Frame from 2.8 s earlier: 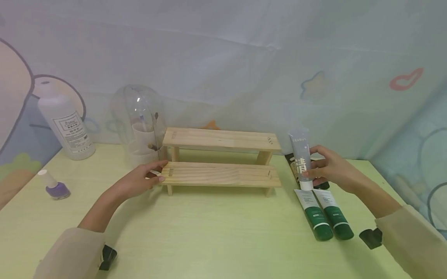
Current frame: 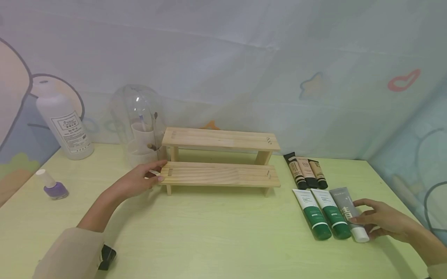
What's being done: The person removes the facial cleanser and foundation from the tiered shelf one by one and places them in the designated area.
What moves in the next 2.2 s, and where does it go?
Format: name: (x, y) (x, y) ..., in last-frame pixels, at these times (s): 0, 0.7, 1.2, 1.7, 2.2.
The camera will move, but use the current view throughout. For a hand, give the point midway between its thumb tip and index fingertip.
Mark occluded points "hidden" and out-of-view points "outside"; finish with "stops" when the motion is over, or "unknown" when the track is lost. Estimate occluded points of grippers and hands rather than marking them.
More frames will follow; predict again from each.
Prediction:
right hand: (342, 208) (343, 207) (346, 203) (342, 191) unknown

